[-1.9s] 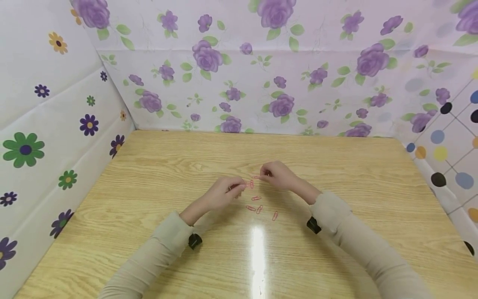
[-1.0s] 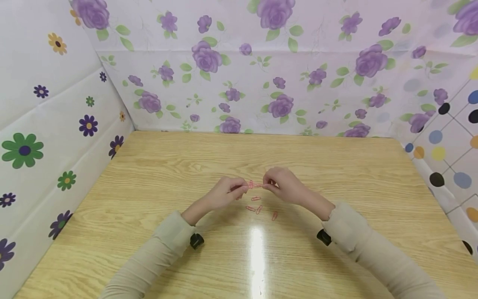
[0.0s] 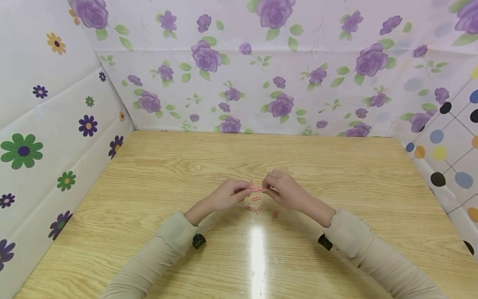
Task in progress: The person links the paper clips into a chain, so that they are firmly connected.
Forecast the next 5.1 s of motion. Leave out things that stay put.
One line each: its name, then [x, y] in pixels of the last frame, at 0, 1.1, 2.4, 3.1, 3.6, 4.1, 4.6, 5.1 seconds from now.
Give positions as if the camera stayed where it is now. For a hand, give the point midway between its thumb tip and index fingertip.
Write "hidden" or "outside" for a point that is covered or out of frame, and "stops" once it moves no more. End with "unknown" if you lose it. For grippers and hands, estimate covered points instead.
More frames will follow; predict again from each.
pink paper clip chain: [253, 189] [254, 191] [253, 195] [253, 195] [248, 195] [243, 194] stops
left hand: [246, 193] [246, 195] [247, 194] [246, 196] [240, 196] [235, 196] stops
right hand: [259, 190] [262, 191] [257, 195] [258, 195] [267, 202] [269, 216] stops

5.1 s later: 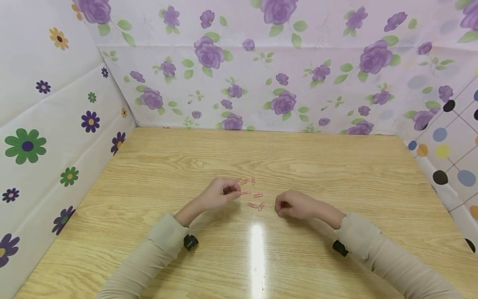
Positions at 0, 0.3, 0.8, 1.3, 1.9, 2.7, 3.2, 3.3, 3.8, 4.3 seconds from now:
pink paper clip: [278, 213] [275, 206] [270, 199] [261, 193] [253, 191] [255, 190] [255, 193] [255, 193] [258, 192] hidden
right hand: [274, 212] [271, 203] [269, 197] [262, 192] [252, 191] [255, 191] [253, 192] [254, 192] [259, 191] [260, 187]

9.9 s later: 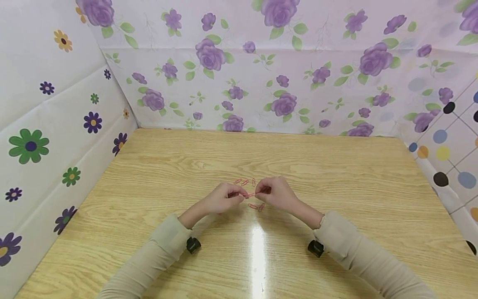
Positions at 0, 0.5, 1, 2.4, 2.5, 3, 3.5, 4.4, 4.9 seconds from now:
right hand: [252, 194] [252, 194] [252, 193] [250, 182] [250, 182] [251, 183] [251, 184] [257, 185] [255, 186]

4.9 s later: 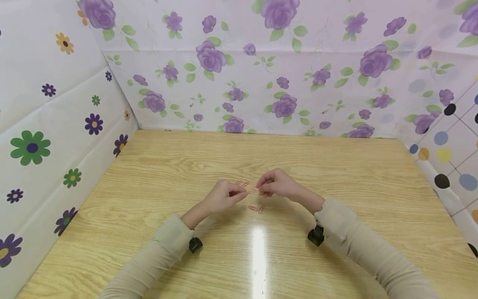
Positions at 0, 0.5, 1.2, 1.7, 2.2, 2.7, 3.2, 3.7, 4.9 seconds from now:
pink paper clip chain: [249, 192] [249, 192] [249, 194] [248, 195] [246, 195] [248, 197] [249, 197] [244, 194] [223, 196]
left hand: [244, 194] [243, 194] [242, 194] [241, 195] [240, 194] [244, 197] [242, 196] [240, 195] [230, 178]
right hand: [255, 187] [252, 188] [254, 191] [254, 192] [254, 193] [253, 191] [252, 191] [259, 197] [252, 205]

